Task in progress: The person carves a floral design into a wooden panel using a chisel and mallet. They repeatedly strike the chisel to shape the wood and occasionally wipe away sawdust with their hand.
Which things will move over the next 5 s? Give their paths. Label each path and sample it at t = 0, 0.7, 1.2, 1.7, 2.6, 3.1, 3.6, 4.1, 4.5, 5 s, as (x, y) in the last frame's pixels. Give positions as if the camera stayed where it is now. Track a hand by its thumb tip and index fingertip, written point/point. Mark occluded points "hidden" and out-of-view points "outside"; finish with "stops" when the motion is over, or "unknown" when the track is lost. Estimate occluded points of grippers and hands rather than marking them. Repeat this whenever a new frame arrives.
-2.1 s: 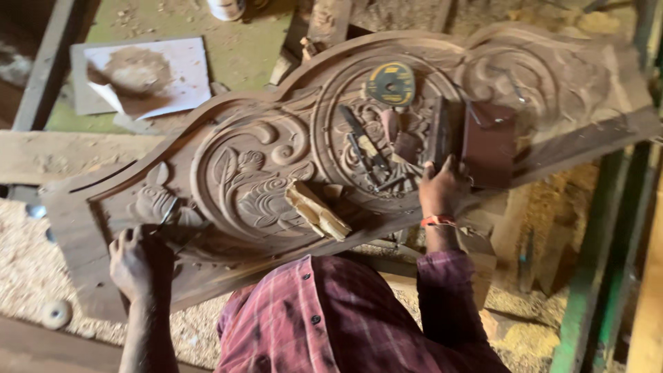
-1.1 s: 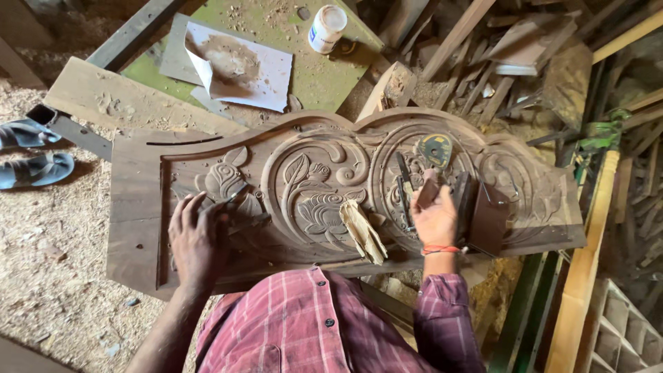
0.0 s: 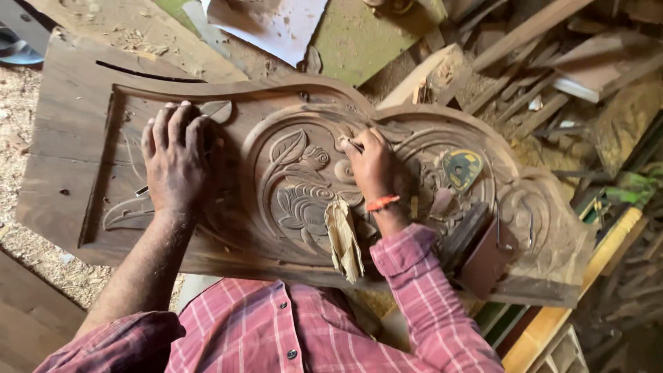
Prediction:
small folded piece of sandpaper: (350, 143) (351, 138) (337, 126) (301, 122) (299, 137) (258, 194) (257, 184) (259, 181) (257, 172) (251, 138)
left hand: (219, 136)/(201, 114) (219, 139)/(202, 118) (217, 141)/(203, 120) (220, 139)/(204, 117) (230, 136)/(213, 113) (177, 180)/(174, 149) (170, 201)/(164, 161) (168, 202)/(164, 163) stops
right hand: (336, 129)/(351, 133) (333, 127)/(347, 129) (325, 124)/(334, 125) (309, 119)/(317, 122) (296, 138)/(305, 139) (267, 205)/(269, 187) (263, 196)/(264, 173) (259, 189)/(259, 167) (258, 182)/(258, 157) (253, 153)/(256, 146)

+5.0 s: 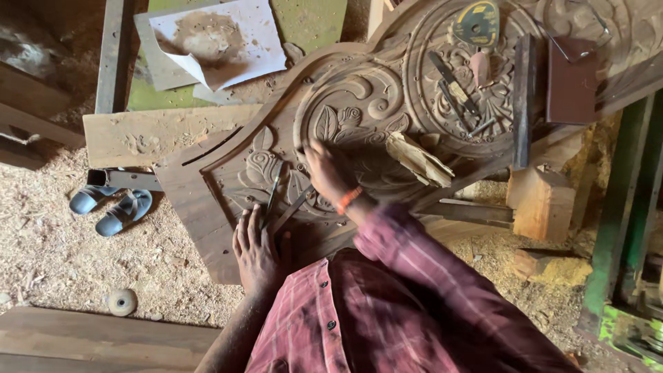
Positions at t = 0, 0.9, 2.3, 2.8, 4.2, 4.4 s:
small folded piece of sandpaper: (304, 153) (302, 131) (300, 147) (308, 104) (398, 170) (398, 176)
left hand: (287, 231)/(267, 213) (286, 233)/(267, 215) (285, 232)/(267, 214) (283, 234)/(268, 216) (409, 189)/(393, 176) (406, 190)/(393, 182)
right hand: (313, 162)/(311, 156) (299, 138)/(303, 138) (306, 160)/(308, 155) (305, 115)/(304, 108) (400, 176)/(390, 173) (401, 183)/(398, 172)

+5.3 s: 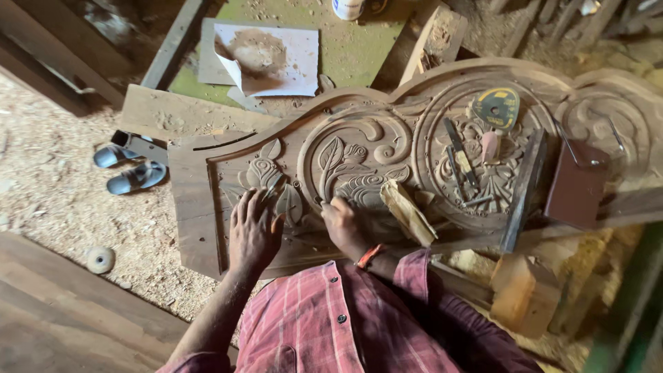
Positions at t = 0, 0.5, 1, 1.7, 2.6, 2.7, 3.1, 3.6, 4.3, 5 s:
small folded piece of sandpaper: (325, 206) (307, 200) (293, 176) (371, 112) (362, 123) (333, 131) (331, 132) (326, 134) (380, 118) (389, 121)
left hand: (281, 216)/(272, 193) (270, 214)/(260, 187) (269, 214)/(259, 185) (273, 215)/(262, 186) (283, 220)/(277, 196) stops
right hand: (326, 214)/(326, 208) (307, 199)/(302, 192) (294, 180)/(292, 177) (362, 115)/(363, 118) (356, 129)/(350, 127) (351, 128)/(345, 127) (349, 125)/(342, 125) (344, 126)/(331, 128) (384, 129)/(381, 130) (387, 116)/(379, 113)

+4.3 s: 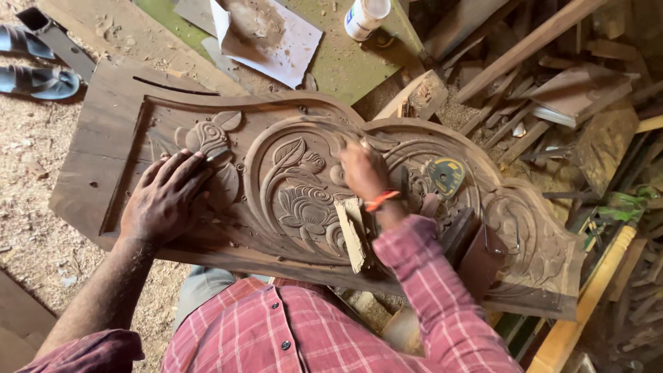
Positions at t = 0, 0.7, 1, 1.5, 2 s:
small folded piece of sandpaper: (343, 145) (350, 152) (348, 149) (345, 138) (329, 129)
right hand: (343, 157)/(339, 156) (350, 146)/(344, 140) (352, 148)/(345, 141) (344, 137)/(337, 136) (334, 128)/(328, 129)

